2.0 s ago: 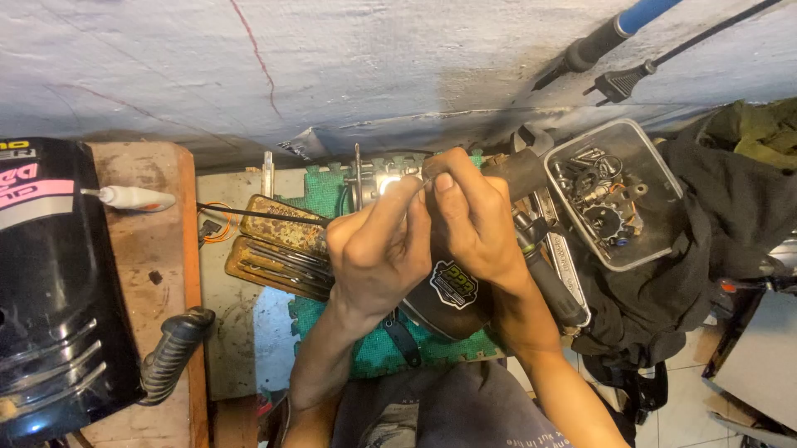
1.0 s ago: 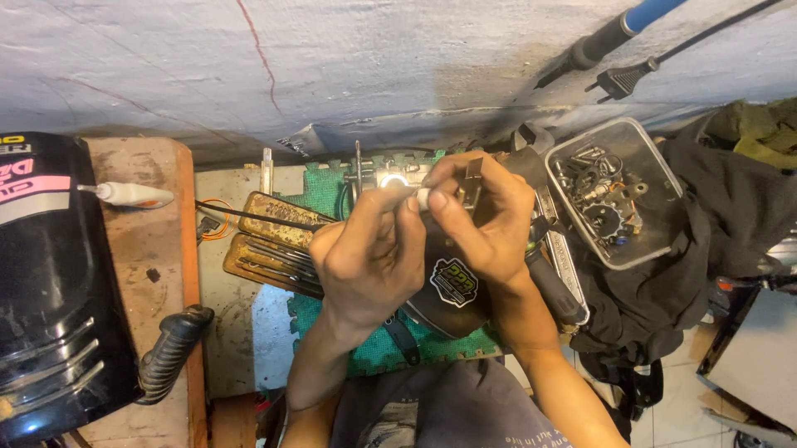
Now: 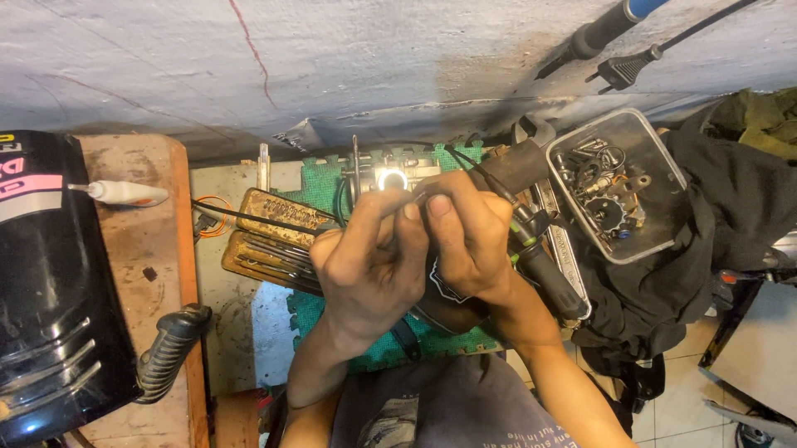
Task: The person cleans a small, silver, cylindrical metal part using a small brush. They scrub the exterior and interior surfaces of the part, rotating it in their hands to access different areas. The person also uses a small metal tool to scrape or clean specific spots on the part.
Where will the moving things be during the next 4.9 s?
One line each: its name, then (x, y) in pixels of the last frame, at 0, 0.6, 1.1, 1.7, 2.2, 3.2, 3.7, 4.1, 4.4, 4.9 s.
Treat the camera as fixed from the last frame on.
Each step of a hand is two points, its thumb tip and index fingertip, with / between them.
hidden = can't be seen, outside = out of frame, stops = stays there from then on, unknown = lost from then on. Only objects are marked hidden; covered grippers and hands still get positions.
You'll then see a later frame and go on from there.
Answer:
black throttle cable with spring: (284, 227) (287, 225) (284, 228) (284, 228) (287, 228) (282, 229) (273, 236) (278, 242) stops
left hand: (417, 204)/(413, 201) (424, 204)/(421, 189) (419, 203)/(419, 187) (419, 203)/(416, 189) (419, 205)/(423, 179) (427, 210)/(423, 195) (407, 208)/(402, 195) (405, 199)/(398, 189) (408, 196)/(403, 184) (418, 203)/(415, 191)
right hand: (436, 196)/(420, 194) (437, 193)/(423, 191) (444, 194)/(420, 193) (435, 195)/(418, 191) (436, 199)/(423, 209) (444, 204)/(443, 188) (465, 211)/(437, 180) (436, 199)/(434, 192) (435, 195)/(426, 191) (445, 194)/(434, 193)

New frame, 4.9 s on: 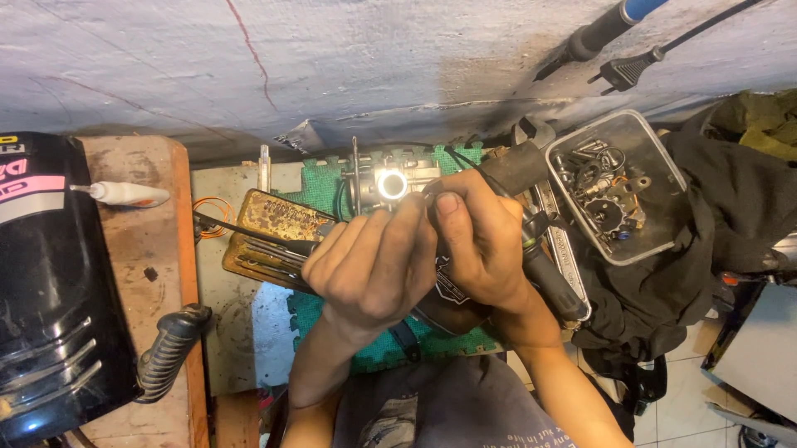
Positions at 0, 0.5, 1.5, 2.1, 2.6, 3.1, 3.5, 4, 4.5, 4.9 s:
silver cylindrical carburetor slide: hidden hidden hidden hidden (335, 258) hidden hidden hidden (441, 191) (449, 191)
black throttle cable with spring: (281, 243) (287, 236) (289, 239) (217, 237) (213, 237) (225, 232) (215, 231) (220, 237) (266, 235) (256, 236)
yellow metal tweezers: hidden hidden (492, 206) (425, 178) (421, 207) (393, 212) (393, 212) (393, 212) hidden hidden
left hand: (417, 204)/(413, 193) (420, 209)/(421, 186) (426, 212)/(427, 197) (327, 237)/(315, 226) (320, 240)/(294, 227) (345, 221)/(332, 215) (321, 224)/(305, 212) (340, 212)/(334, 200) (403, 218)/(398, 206) (380, 218)/(378, 206)
right hand: (444, 196)/(433, 194) (446, 191)/(432, 199) (449, 200)/(453, 193) (427, 184)/(434, 151) (377, 230)/(357, 199) (326, 241)/(319, 223) (365, 288)/(344, 257) (356, 290)/(350, 272) (456, 201)/(470, 166) (460, 192)/(478, 154)

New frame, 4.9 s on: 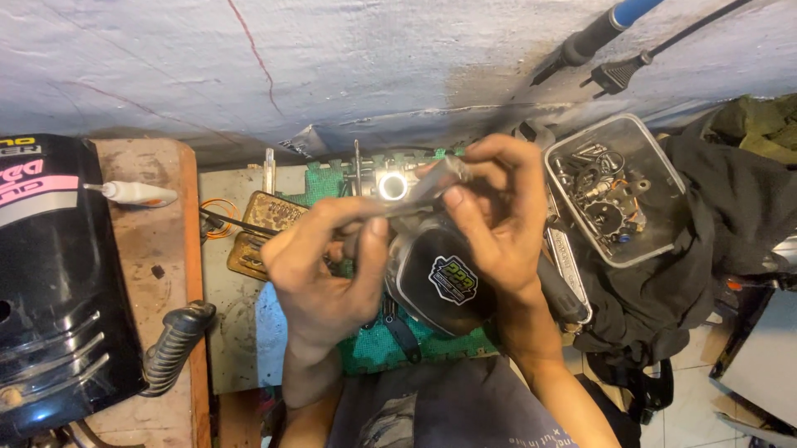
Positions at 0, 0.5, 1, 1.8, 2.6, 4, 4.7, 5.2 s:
silver cylindrical carburetor slide: (438, 183) (435, 200) (423, 199) (428, 196) (423, 197) (436, 199) (437, 209) (425, 208)
black throttle cable with spring: (259, 230) (258, 227) (261, 220) (265, 220) (263, 221) (292, 231) (297, 243) (291, 240)
left hand: (378, 214)/(376, 202) (384, 218)/(382, 207) (388, 213)/(386, 205) (385, 211)/(386, 202) (386, 207)/(381, 198) (409, 216)/(405, 186) (436, 221)/(417, 190) (403, 217)/(409, 167)
right hand: (455, 189)/(472, 153) (455, 194)/(450, 168) (442, 213)/(434, 166) (444, 204)/(433, 160) (437, 207)/(430, 163) (441, 205)/(425, 166) (445, 210)/(425, 185) (440, 211)/(447, 178)

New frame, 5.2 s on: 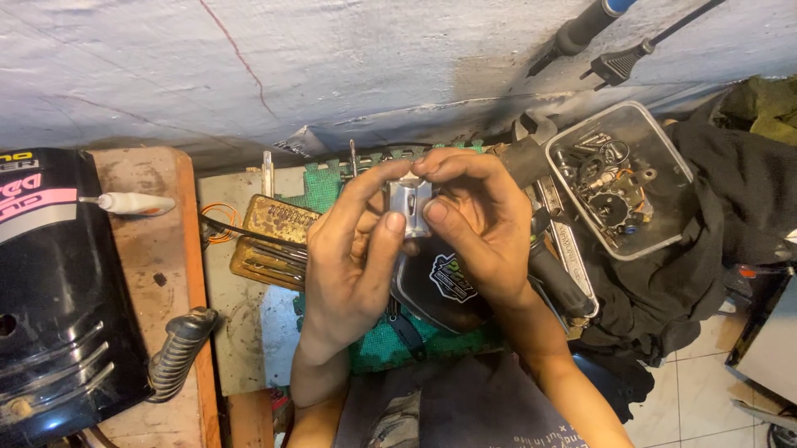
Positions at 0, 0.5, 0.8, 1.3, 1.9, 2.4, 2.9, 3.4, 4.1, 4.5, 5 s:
silver cylindrical carburetor slide: (410, 207) (408, 209) (430, 202) (447, 209) (425, 205) (383, 198) (400, 217) (411, 232) (415, 223) (419, 234) (417, 242)
black throttle cable with spring: (281, 241) (277, 240) (286, 241) (306, 233) (287, 246) (268, 229) (253, 241) (261, 237) (275, 246) stops
left hand: (395, 215)/(400, 163) (391, 213)/(404, 169) (416, 219)/(420, 168) (432, 222)/(437, 173) (407, 214)/(420, 173) (371, 210)/(362, 181) (389, 226)/(377, 160) (393, 233)/(400, 199) (407, 234)/(412, 185) (408, 248)/(404, 214) (414, 261)/(415, 201)
right hand: (433, 208)/(439, 174) (428, 229)/(441, 192) (442, 211)/(440, 180) (440, 216)/(447, 185) (436, 225)/(434, 184) (404, 221)/(404, 209) (433, 220)/(437, 222) (444, 229)/(453, 231) (442, 230)/(448, 228) (456, 241)/(448, 234) (450, 248)/(449, 242)

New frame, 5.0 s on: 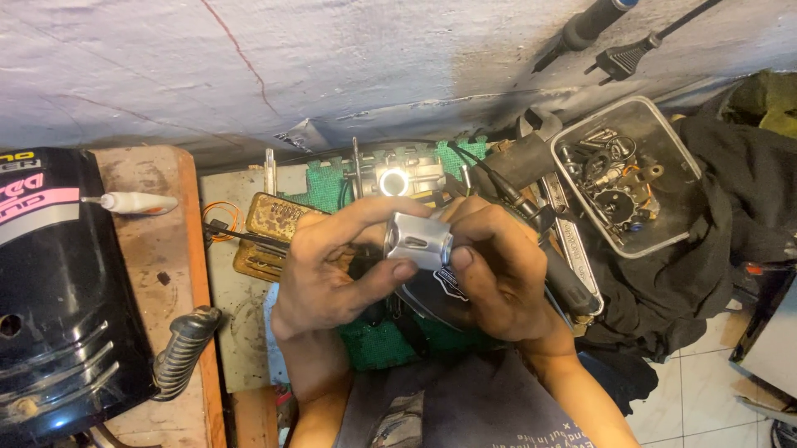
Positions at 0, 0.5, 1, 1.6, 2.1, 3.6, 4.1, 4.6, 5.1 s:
silver cylindrical carburetor slide: (418, 241) (419, 238) (410, 233) (408, 235) (412, 226) (409, 206) (427, 208) (296, 201) (376, 254)
black throttle cable with spring: (271, 243) (273, 247) (270, 250) (269, 250) (267, 245) (284, 252) (289, 255) (375, 279) (280, 257)
left hand: (415, 261)/(416, 200) (408, 251)/(418, 207) (391, 228)/(405, 197) (392, 231)/(406, 205) (408, 246)/(403, 169) (430, 233)/(394, 144) (443, 243)/(410, 159) (326, 214)/(286, 157) (433, 243)/(426, 233)
right hand: (452, 248)/(451, 242) (452, 242)/(456, 231) (429, 247)/(437, 234) (428, 259)/(442, 248) (439, 235)/(452, 226) (433, 251)/(452, 244) (450, 246)/(472, 227) (438, 258)/(452, 242) (442, 251)/(454, 238)

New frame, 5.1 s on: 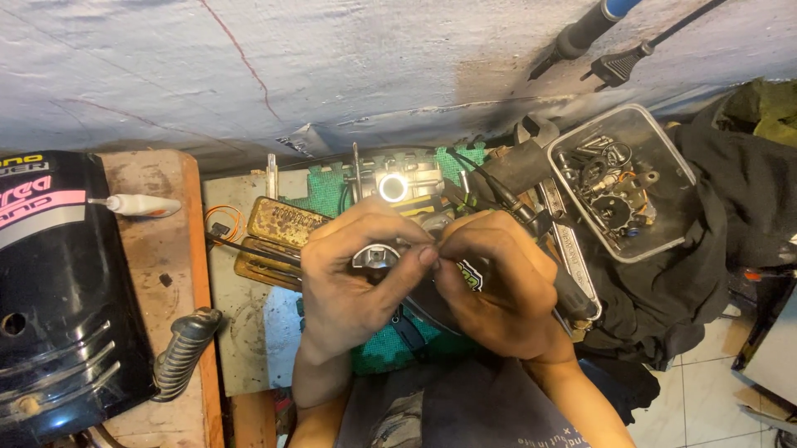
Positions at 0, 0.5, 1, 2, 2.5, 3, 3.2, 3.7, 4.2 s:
silver cylindrical carburetor slide: (375, 258) (371, 250) (377, 247) (392, 247) (364, 245) (360, 258) (356, 261) (342, 242) (365, 255)
black throttle cable with spring: (281, 260) (283, 257) (287, 260) (290, 280) (274, 281) (273, 283) (270, 283) (265, 284) (272, 282)
yellow metal tweezers: (411, 208) (411, 208) (411, 208) (411, 208) hidden hidden hidden (449, 201) (448, 215)
left hand: (430, 247)/(424, 237) (428, 240)/(423, 229) (434, 242)/(423, 238) (440, 237)/(445, 225) (413, 231)/(408, 226) (406, 236)/(409, 217) (397, 236)/(406, 217) (388, 207)/(383, 183) (422, 229)/(417, 212)
right hand: (439, 255)/(451, 242) (446, 257)/(453, 243) (439, 254)/(453, 240) (465, 221)/(474, 197) (401, 235)/(383, 201) (378, 237)/(373, 220) (408, 230)/(399, 199) (461, 214)/(462, 176) (459, 215)/(447, 202)

